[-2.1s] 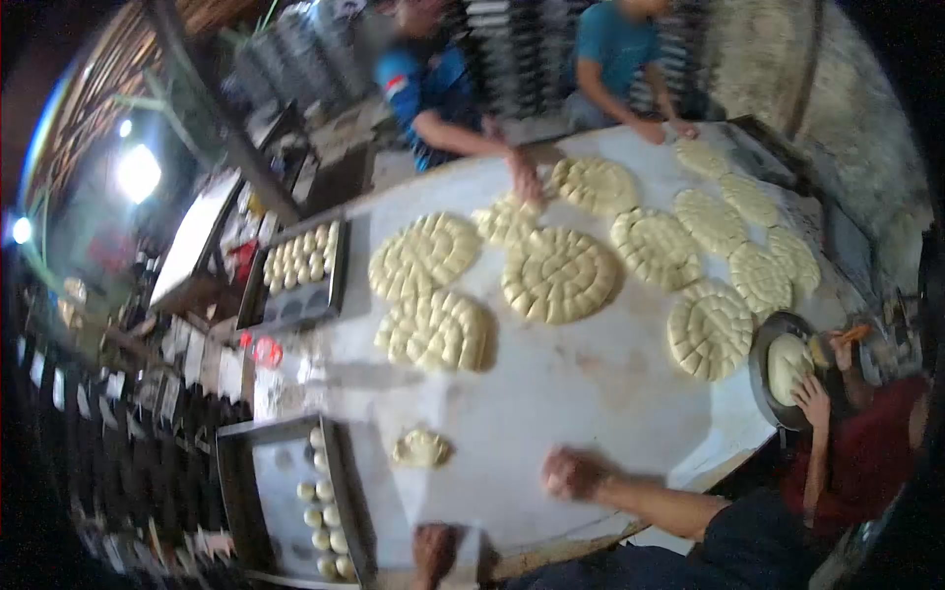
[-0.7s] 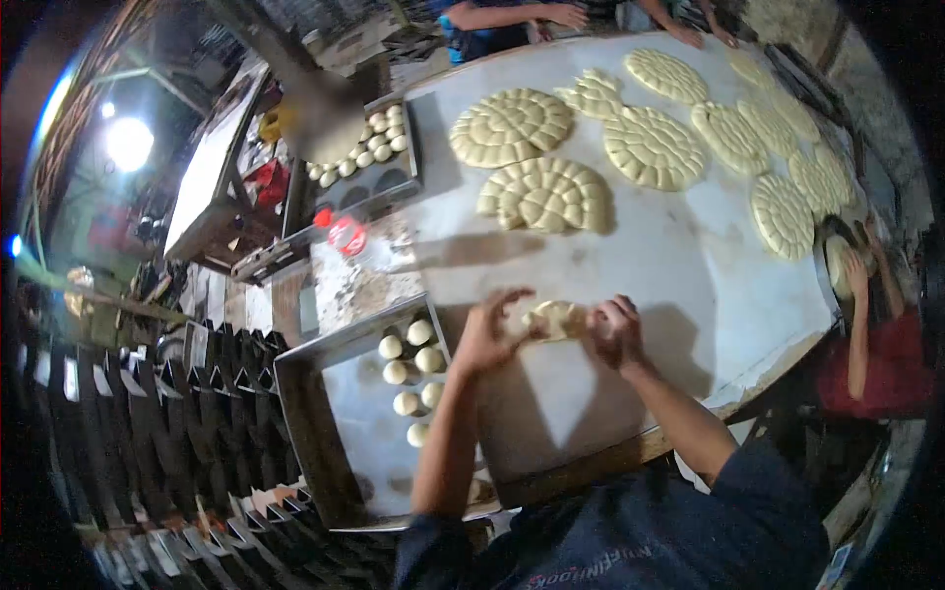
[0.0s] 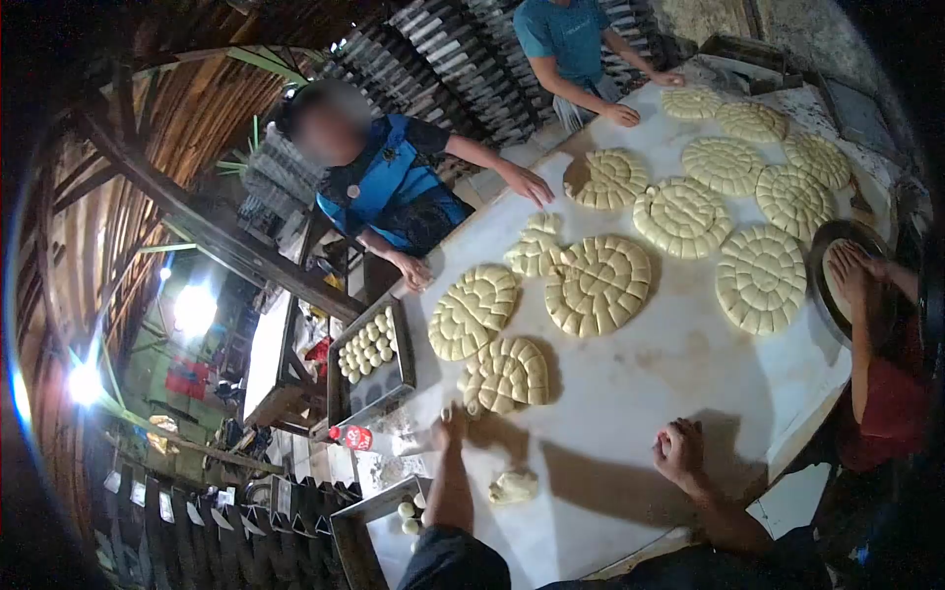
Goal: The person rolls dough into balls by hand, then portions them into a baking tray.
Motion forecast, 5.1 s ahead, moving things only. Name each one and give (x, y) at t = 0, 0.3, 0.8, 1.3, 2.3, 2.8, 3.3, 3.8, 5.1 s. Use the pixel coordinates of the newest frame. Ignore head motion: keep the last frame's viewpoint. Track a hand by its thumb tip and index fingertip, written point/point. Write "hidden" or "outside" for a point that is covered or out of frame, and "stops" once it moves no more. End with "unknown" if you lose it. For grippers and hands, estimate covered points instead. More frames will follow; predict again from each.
dough ball: (447, 416) (465, 519) (517, 578) (540, 530) (540, 529) outside outside stops
dough ball: hidden (653, 445) (597, 530) (625, 473) (612, 442) (451, 566) (418, 585) stops
dough ball: hidden hidden hidden hidden hidden hidden hidden (467, 388) (533, 573)
left hand: (465, 415)/(455, 405) (462, 507)/(473, 503) (518, 570)/(518, 566) (556, 517)/(547, 515) (540, 532)/(534, 517) outside (428, 577)/(402, 563) (481, 378)/(467, 390) (540, 571)/(532, 567)
right hand: (657, 441)/(663, 440) (635, 462)/(645, 459) (580, 544)/(591, 531) (613, 484)/(618, 473) (592, 453)/(596, 447) (420, 585)/(411, 573) (492, 523)/(492, 517) (664, 450)/(669, 449) (660, 505)/(671, 493)

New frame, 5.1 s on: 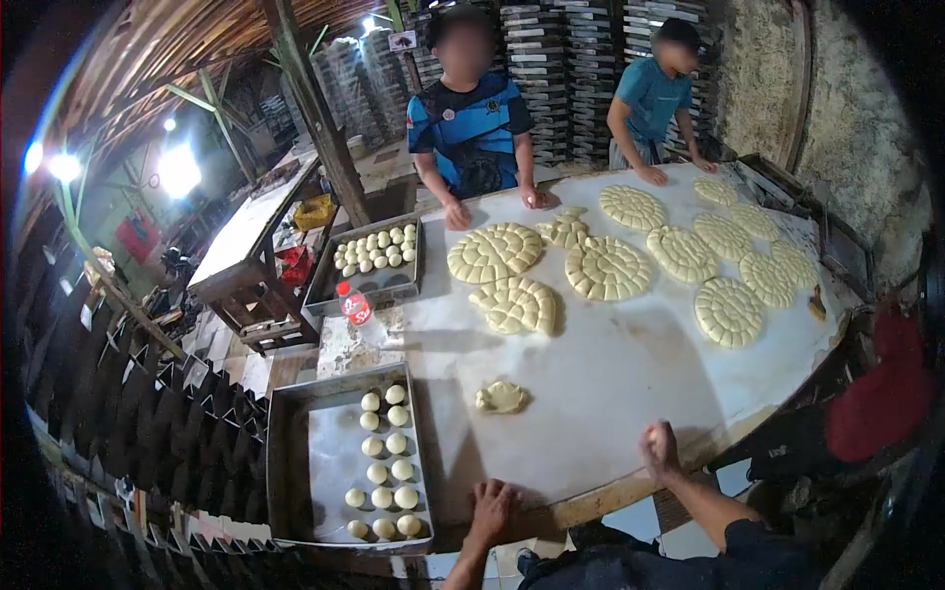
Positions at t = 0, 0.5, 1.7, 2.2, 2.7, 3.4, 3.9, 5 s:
dough ball: (495, 499) (516, 497) (344, 462) (350, 469) stops
dough ball: (650, 442) (636, 437) (501, 422) (352, 445) stops
dough ball: hidden hidden hidden hidden (482, 322) (544, 443) (480, 484) (472, 446)
dough ball: hidden hidden hidden hidden hidden (571, 436) (650, 457) (611, 388)
left hand: (512, 490)/(504, 485) (537, 483)/(536, 474) (351, 466)/(336, 454) (360, 465)/(322, 445) (506, 309)/(486, 319) (550, 438)/(548, 438) (505, 482)/(493, 473) (488, 438)/(484, 429)
right hand: (640, 434)/(649, 428) (629, 428)/(630, 422) (482, 421)/(483, 411) (422, 429)/(419, 420) (646, 409)/(651, 409) (565, 440)/(574, 433) (639, 448)/(644, 442) (607, 374)/(611, 372)

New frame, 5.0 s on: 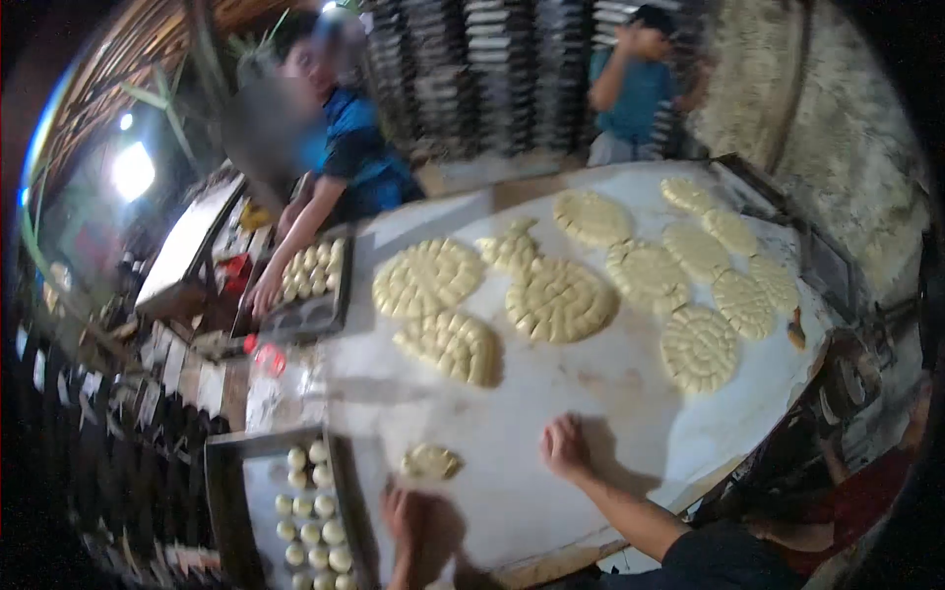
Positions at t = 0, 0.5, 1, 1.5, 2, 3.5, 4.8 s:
dough ball: (402, 509) (295, 526) (280, 481) stops
dough ball: (555, 444) (561, 473) (282, 452) stops
dough ball: hidden hidden hidden (423, 353) (396, 414) (449, 570) outside
dough ball: hidden hidden hidden hidden hidden (573, 502) (273, 555)
left hand: (417, 502)/(413, 492) (307, 518)/(295, 505) (262, 487)/(238, 467) (440, 341)/(430, 350) (390, 400)/(379, 404) (472, 547)/(468, 538) (278, 576)/(264, 564)
right hand: (549, 437)/(553, 436) (539, 475)/(538, 471) (281, 484)/(278, 469) (554, 518)/(559, 515) (561, 514)/(567, 512) (552, 509)/(553, 503) (281, 566)/(271, 548)

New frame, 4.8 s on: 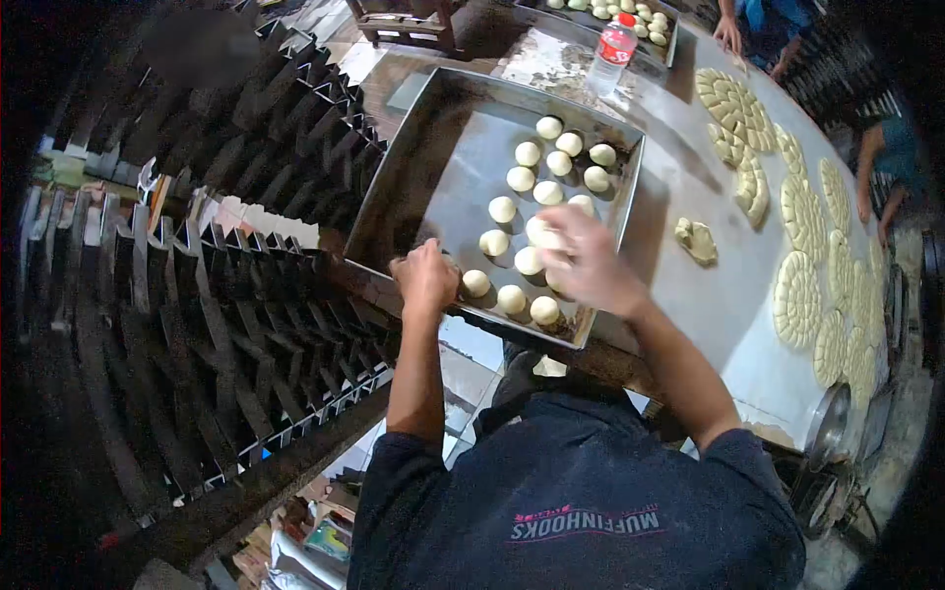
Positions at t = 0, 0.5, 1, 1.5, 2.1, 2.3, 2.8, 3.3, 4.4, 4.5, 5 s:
dough ball: (543, 232) hidden hidden hidden hidden hidden hidden (457, 234) stops
dough ball: hidden hidden (733, 176) (731, 293) (640, 337) (664, 285) (669, 286) (664, 274) (470, 195) stops
dough ball: hidden hidden hidden (712, 299) (735, 375) (739, 361) (735, 327) (746, 312) (482, 170) stops
left hand: (448, 264)/(436, 240) (550, 241)/(523, 191) (759, 186)/(735, 174) (738, 290)/(733, 287) (659, 334)/(655, 321) (684, 304)/(681, 285) (685, 299)/(686, 288) (681, 284)/(683, 275) (563, 173)/(535, 134) (679, 197)/(675, 168) (743, 164)/(724, 161)
right hand: (547, 253)/(548, 222) (691, 300)/(695, 295) (770, 373)/(773, 376) (757, 359)/(756, 358) (744, 378)/(748, 379) (746, 357)/(755, 357) (752, 330)/(754, 326) (762, 302)/(764, 300) (644, 208)/(647, 200) (701, 244)/(705, 242) (768, 350)/(771, 351)

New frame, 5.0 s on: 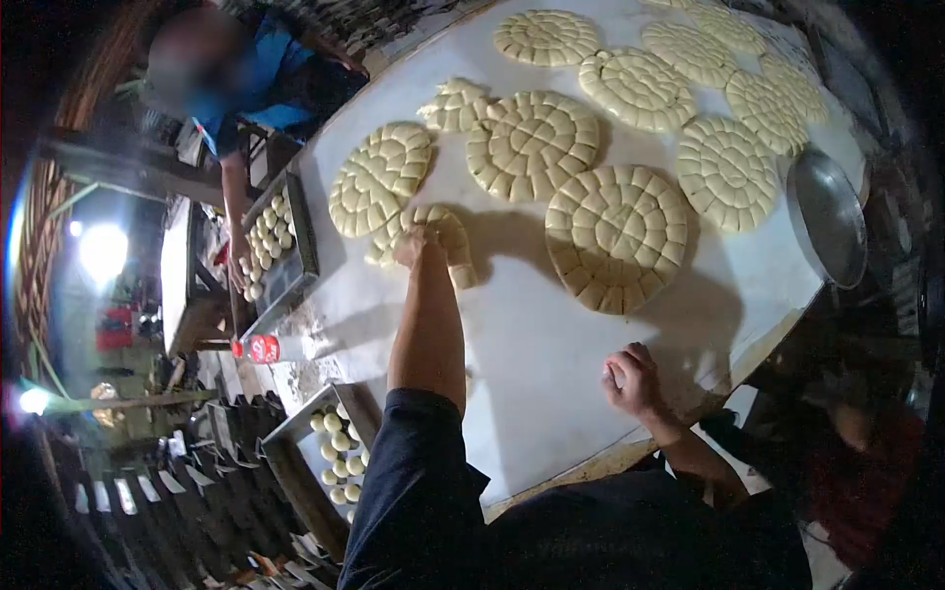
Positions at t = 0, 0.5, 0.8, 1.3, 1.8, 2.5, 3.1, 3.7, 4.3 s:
dough ball: (411, 243) (495, 407) (478, 478) (448, 455) (450, 437) (476, 480) (297, 472) hidden hidden
dough ball: hidden (522, 382) (542, 415) (585, 375) (562, 356) (549, 392) (291, 449) hidden hidden
dough ball: hidden hidden hidden hidden hidden hidden hidden (381, 272) (469, 370)
left hand: (423, 221)/(418, 238) (488, 386)/(492, 376) (492, 454)/(478, 450) (479, 428)/(466, 425) (473, 422)/(464, 419) (497, 464)/(489, 449) (316, 458)/(296, 452) (395, 266)/(392, 266) (468, 360)/(466, 352)
right hand: (610, 367)/(614, 365) (572, 377)/(580, 368) (542, 428)/(556, 408) (563, 392)/(572, 382) (549, 367)/(549, 356) (534, 395)/(537, 390) (284, 467)/(273, 455) (573, 383)/(578, 380) (568, 372)/(571, 366)

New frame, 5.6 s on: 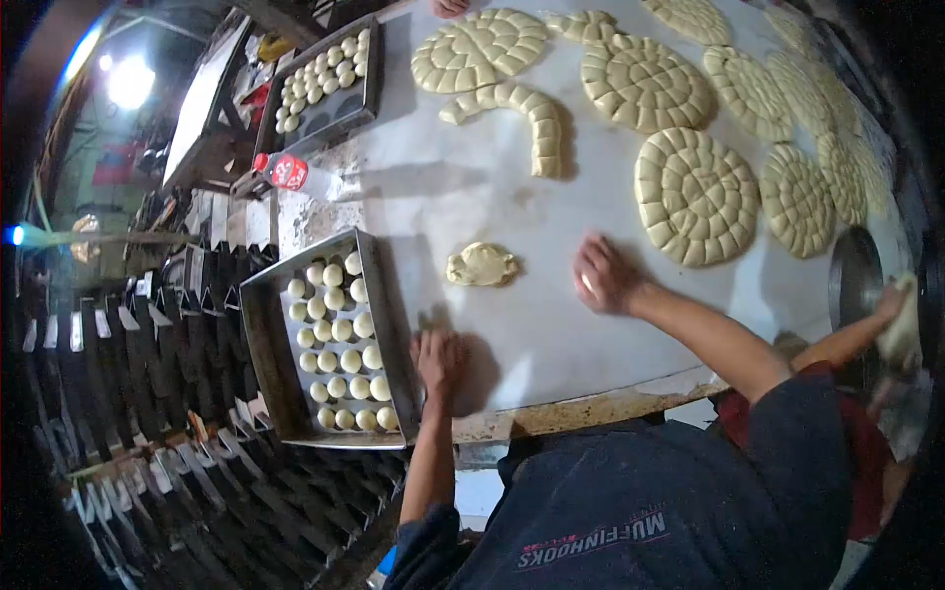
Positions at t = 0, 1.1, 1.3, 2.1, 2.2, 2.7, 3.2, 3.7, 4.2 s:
dough ball: (439, 354) (298, 429) hidden hidden hidden hidden (310, 414) stops
dough ball: (591, 277) (442, 324) (292, 414) (298, 421) stops
dough ball: hidden hidden hidden (531, 157) (544, 147) (526, 300) (443, 387) (517, 362) (504, 371)
dough ball: hidden hidden hidden hidden hidden (546, 320) (614, 362) (582, 366) (604, 352)
left hand: (466, 346)/(459, 337) (308, 425)/(300, 409) (293, 423)/(284, 410) (549, 161)/(516, 152) (574, 156)/(537, 141) (533, 299)/(535, 287) (463, 381)/(455, 372) (539, 351)/(529, 345) (524, 362)/(518, 356)
right hand: (578, 292)/(576, 278) (438, 333)/(439, 315) (285, 434)/(272, 421) (648, 319)/(655, 320) (655, 314)/(660, 316) (620, 302)/(627, 300) (599, 362)/(610, 354) (573, 357)/(581, 346) (589, 349)/(590, 339)

